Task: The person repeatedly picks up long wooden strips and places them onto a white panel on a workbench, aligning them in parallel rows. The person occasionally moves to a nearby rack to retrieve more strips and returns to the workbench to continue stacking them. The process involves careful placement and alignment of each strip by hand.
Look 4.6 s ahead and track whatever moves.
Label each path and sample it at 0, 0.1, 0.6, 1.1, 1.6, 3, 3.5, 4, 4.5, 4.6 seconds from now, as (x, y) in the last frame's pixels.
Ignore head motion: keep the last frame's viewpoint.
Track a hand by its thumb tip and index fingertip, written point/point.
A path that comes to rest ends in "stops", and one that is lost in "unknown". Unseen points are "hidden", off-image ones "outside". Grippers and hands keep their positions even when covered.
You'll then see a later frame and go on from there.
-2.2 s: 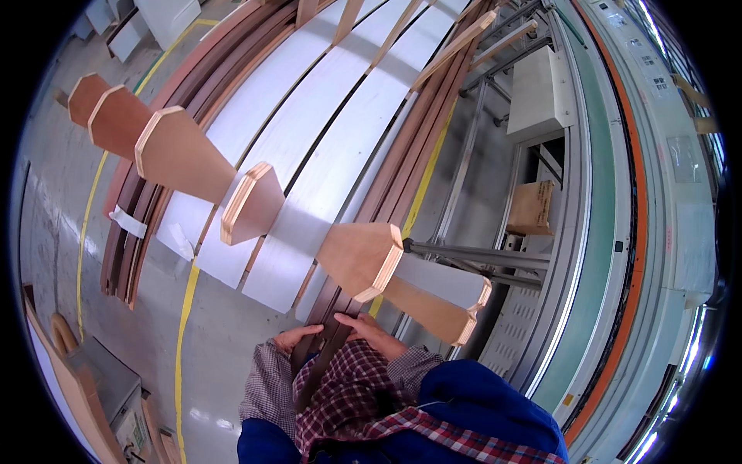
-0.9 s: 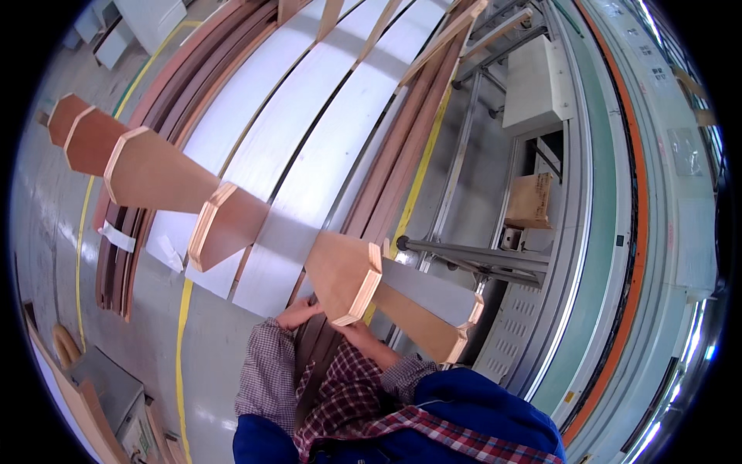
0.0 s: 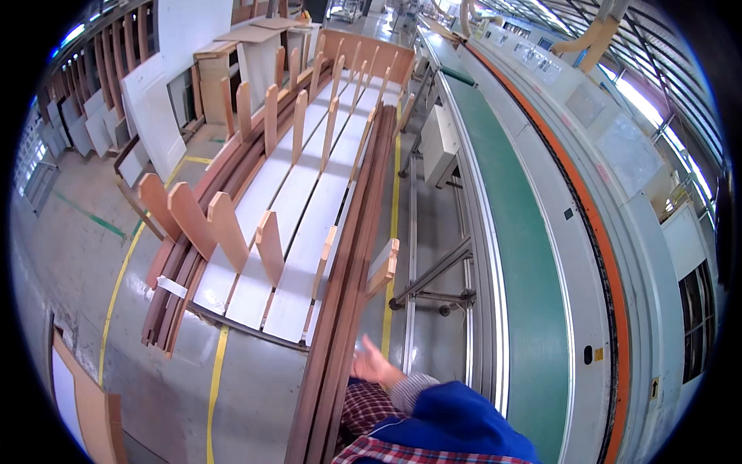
bundle of long brown wooden strips: (354, 249) (346, 263) outside outside outside (92, 432) hidden hidden hidden hidden
right hand: (356, 346)/(335, 355) (365, 317)/(336, 321) (318, 325)/(286, 333) (259, 344)/(230, 340) (168, 442)/(132, 423) (99, 442)/(97, 445) unknown

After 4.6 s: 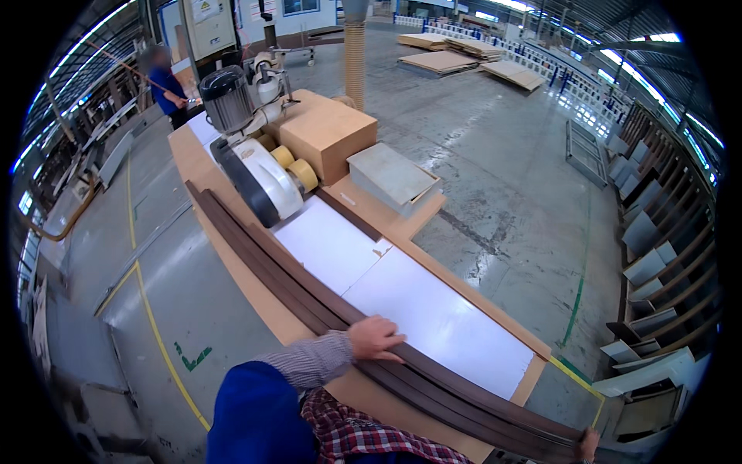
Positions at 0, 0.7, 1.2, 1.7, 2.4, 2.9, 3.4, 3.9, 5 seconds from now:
bundle of long brown wooden strips: (377, 370) (377, 370) (377, 370) (377, 370) (377, 370) (377, 370) (377, 370) (377, 370) (385, 353)
long brown wooden strip: (406, 354) (480, 351) (471, 326) (468, 323) (465, 318) (453, 300) (444, 289) (434, 282) (390, 233)
left hand: (398, 362)/(400, 338) (474, 350)/(480, 325) (466, 320)/(461, 293) (467, 319)/(462, 292) (468, 321)/(463, 293) (472, 318)/(467, 293) (472, 318)/(468, 295) (472, 319)/(468, 293) (350, 354)/(346, 329)
right hand: (579, 440)/(581, 436) (591, 446)/(592, 443) (590, 414)/(590, 413) (569, 403)/(570, 401) (553, 389)/(554, 387) (547, 382)/(563, 364) (549, 374)/(570, 351) (529, 360)/(548, 340) (413, 406)/(419, 387)

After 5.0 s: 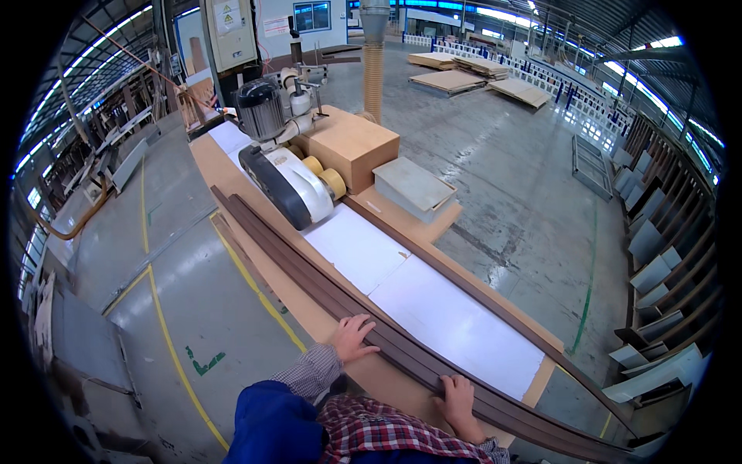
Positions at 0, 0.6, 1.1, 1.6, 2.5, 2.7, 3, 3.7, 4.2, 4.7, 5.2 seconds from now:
bundle of long brown wooden strips: (406, 353) (445, 379) (424, 366) stops
long brown wooden strip: hidden (460, 377) (517, 402) (487, 375) (438, 328) (451, 333) (463, 335) (470, 332) (487, 342) (470, 326) (478, 340)
left hand: (377, 349)/(374, 324) (335, 333)/(340, 312) unknown
right hand: (436, 399)/(442, 379) (422, 389)/(431, 377) (457, 384)/(464, 373) (485, 380)/(492, 372) (484, 369)/(498, 352) (497, 369)/(516, 353) (514, 355)/(538, 356) (548, 366)/(562, 378) (530, 356)/(544, 366) (530, 357)/(539, 362) (550, 384)/(564, 394)

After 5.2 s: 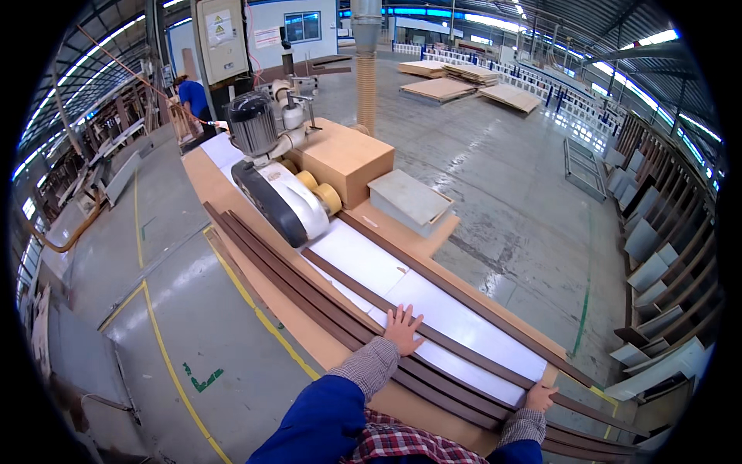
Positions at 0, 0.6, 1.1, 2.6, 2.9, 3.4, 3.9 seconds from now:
bundle of long brown wooden strips: (420, 382) (420, 382) (420, 382) (420, 382) (371, 386) (407, 412) (407, 412)
long brown wooden strip: (464, 353) (495, 368) (461, 361) (425, 353) (426, 379) stops
long brown wooden strip: hidden hidden hidden hidden (350, 392) (352, 401) (368, 408)
left hand: (423, 340)/(420, 317) (404, 338)/(396, 314) (431, 359)/(426, 343) (319, 318)/(321, 308) (325, 370)/(329, 354) (302, 383)/(307, 370) (266, 362)/(258, 347)
right hand: (545, 383)/(561, 390) (548, 376)/(543, 382) (513, 379)/(510, 379) (409, 355)/(404, 351) (411, 442)/(420, 427) (425, 437)/(429, 427) (483, 443)/(481, 431)

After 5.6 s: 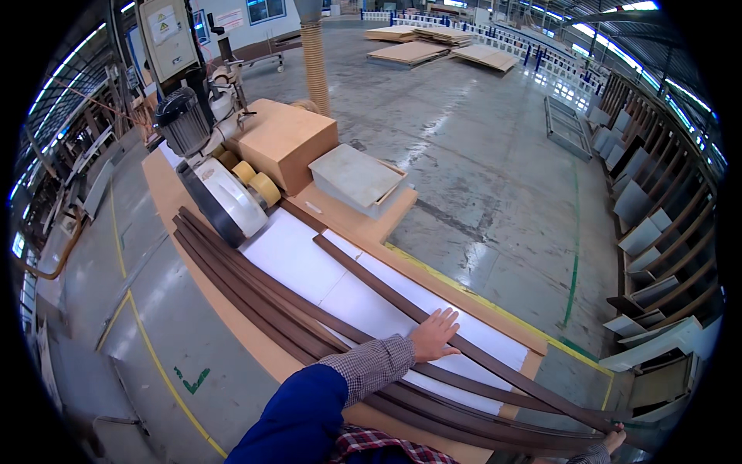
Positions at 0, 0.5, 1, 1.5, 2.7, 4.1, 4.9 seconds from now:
long brown wooden strip: (470, 349) (456, 320) (444, 304) (444, 301) (442, 283) (444, 289) (354, 244)
left hand: (457, 352)/(457, 324) (443, 321)/(441, 291) (443, 310)/(435, 278) (446, 308)/(440, 276) (450, 309)/(446, 275) (416, 309)/(414, 279) (366, 374)/(374, 339)
right hand: (617, 430)/(621, 422) (611, 399)/(611, 395) (589, 382)/(588, 377) (573, 376)/(569, 370) (550, 351)/(541, 346) (439, 347)/(444, 344) (422, 370)/(438, 375)

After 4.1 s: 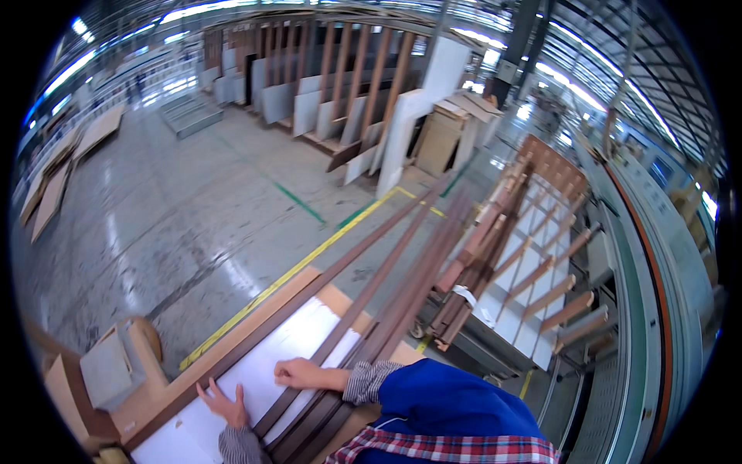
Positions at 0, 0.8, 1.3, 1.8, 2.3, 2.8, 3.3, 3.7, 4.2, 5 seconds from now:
long brown wooden strip: (296, 389) (304, 404) (272, 402) (271, 401) (279, 380) (276, 385) (281, 388) (283, 392) (276, 389) (268, 385)
long brown wooden strip: (220, 367) (159, 440) stops
left hand: (240, 389)/(211, 380) (299, 452)/(262, 438) (274, 437)/(240, 431) (245, 443)/(229, 435) (272, 401)/(265, 398) (242, 436)/(223, 431) (249, 441)/(228, 438) (255, 441)/(234, 442) (249, 435)/(227, 431) (237, 427)/(205, 440)
right hand: (281, 383)/(281, 376) (302, 403)/(312, 386) (346, 309)/(350, 294) (315, 337)/(334, 306) (327, 305)/(355, 286) (331, 306)/(353, 288) (333, 307)/(356, 289) (335, 306)/(357, 288) (333, 306)/(353, 286) (342, 289)/(368, 279)

